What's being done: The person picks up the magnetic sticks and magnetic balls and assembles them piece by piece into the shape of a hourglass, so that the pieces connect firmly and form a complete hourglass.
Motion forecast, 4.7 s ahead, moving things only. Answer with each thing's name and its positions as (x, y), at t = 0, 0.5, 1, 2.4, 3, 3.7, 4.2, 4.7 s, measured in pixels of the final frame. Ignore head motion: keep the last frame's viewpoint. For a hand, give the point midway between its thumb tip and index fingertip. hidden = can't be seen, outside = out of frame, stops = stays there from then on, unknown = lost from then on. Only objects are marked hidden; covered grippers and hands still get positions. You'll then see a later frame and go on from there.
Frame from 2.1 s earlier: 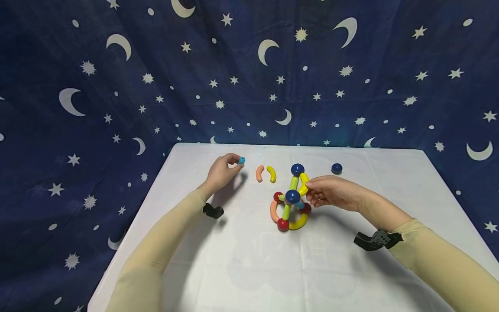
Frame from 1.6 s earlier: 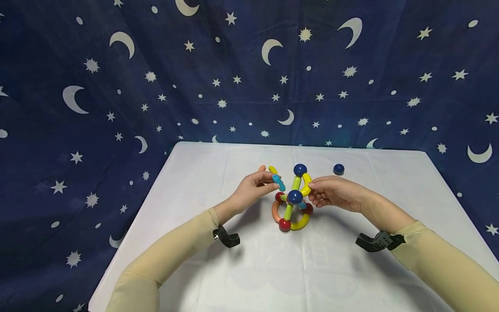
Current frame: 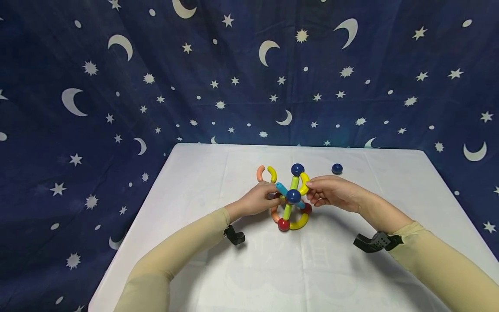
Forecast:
magnetic stick-and-ball hourglass structure: (292, 200) (289, 200) (292, 197) (293, 198) (288, 197) (279, 193) stops
light blue straight magnetic stick: (281, 188) (279, 194) (287, 197) (290, 198) (291, 198) (289, 189) stops
left hand: (287, 201) (283, 203) (287, 206) (292, 173) (283, 175) (269, 181) (269, 178) (270, 176)
right hand: (308, 190) (304, 184) (299, 173) (310, 215) (305, 211) (292, 191) (344, 164) (343, 168)

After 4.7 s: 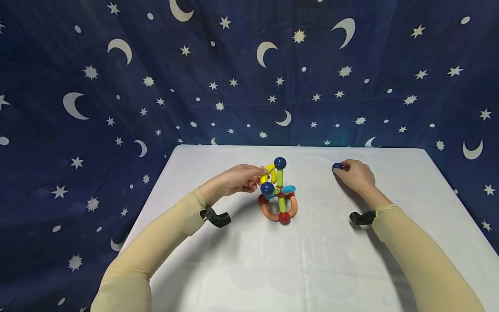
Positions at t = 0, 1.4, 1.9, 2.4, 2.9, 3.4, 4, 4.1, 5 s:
dark blue magnetic ball: (338, 168) (294, 184) (291, 178) stops
yellow curved magnetic stick: (274, 176) (274, 176) (274, 176) (274, 176) (274, 176) (274, 176) (274, 173) (277, 174) (305, 175)
right hand: (342, 167) (297, 184) (293, 178) (295, 177) (296, 168) (284, 171) (279, 169) (282, 170) (311, 178)

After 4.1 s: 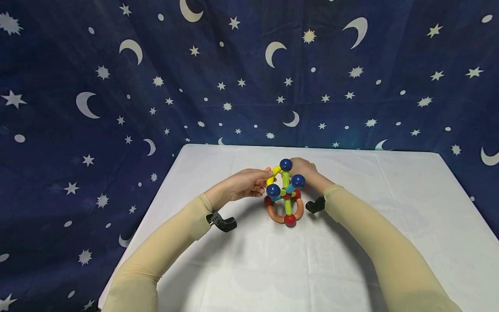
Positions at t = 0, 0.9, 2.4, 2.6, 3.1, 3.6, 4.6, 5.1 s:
yellow curved magnetic stick: (284, 175) (312, 178) (307, 167) (307, 166) (306, 166) (303, 168) stops
right hand: (289, 172) (318, 180) (309, 167) (308, 167) (309, 167) (306, 171) stops

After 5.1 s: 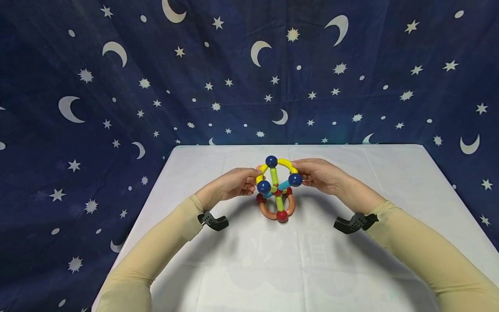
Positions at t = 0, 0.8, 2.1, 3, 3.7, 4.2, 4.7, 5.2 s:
light blue straight magnetic stick: (285, 185) (284, 186) (284, 185) (275, 178) stops
dark blue magnetic ball: (296, 180) (295, 180) (295, 180) (281, 164) (276, 165) stops
yellow curved magnetic stick: (288, 165) (288, 164) (289, 164) (264, 162) (259, 164) stops
salmon pink curved magnetic stick: (258, 169) (258, 169) (258, 169) (258, 169) (258, 169) (258, 169) (288, 163) (328, 175)
left hand: (263, 177) (273, 160) (273, 161) (253, 174) (251, 178) stops
right hand: (292, 166) (293, 166) (283, 219) (289, 204) (271, 173) (262, 173) (297, 162) (340, 175)

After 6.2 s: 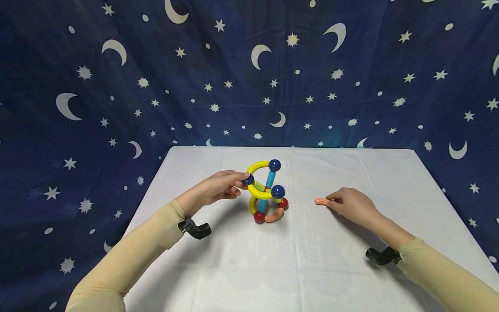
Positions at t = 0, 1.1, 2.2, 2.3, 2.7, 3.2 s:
salmon pink curved magnetic stick: (325, 202) (313, 182) (290, 172) (291, 172) (289, 174) (287, 175)
right hand: (329, 203) (314, 183) (290, 174) (291, 174) (289, 178) (287, 178)

